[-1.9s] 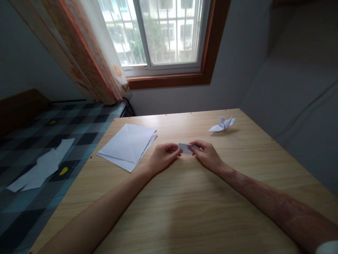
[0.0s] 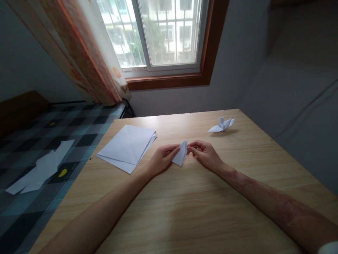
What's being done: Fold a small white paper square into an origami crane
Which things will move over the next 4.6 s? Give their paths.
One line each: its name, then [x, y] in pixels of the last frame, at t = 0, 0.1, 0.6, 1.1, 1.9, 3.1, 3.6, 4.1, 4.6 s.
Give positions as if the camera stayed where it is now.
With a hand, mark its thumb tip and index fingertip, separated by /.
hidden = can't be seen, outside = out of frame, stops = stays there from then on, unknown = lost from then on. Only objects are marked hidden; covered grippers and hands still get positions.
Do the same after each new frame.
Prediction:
white folded paper crane: [181, 154] [181, 154] [180, 161] [179, 161] [184, 149] [185, 148] [181, 150] [183, 150] [184, 151]
left hand: [182, 150]/[187, 149] [183, 150]/[187, 150] [185, 154]/[187, 153] [183, 154]/[180, 152] [184, 159]/[182, 148] [182, 156]/[180, 149] [180, 154]/[180, 152] [184, 155]/[184, 155] [182, 156]/[187, 151]
right hand: [187, 148]/[186, 150] [187, 148]/[186, 150] [185, 152]/[185, 152] [185, 153]/[184, 147] [190, 144]/[193, 140] [191, 149]/[189, 147] [187, 151]/[186, 149] [188, 150]/[186, 148] [190, 150]/[189, 149]

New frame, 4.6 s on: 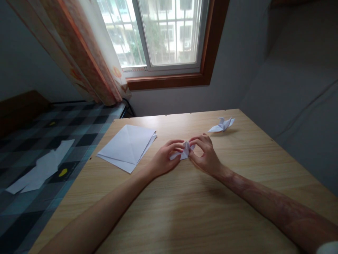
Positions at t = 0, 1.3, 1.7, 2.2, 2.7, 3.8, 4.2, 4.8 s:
left hand: [182, 156]/[187, 151] [181, 157]/[183, 155] stops
right hand: [190, 150]/[189, 149] [187, 153]/[186, 154] stops

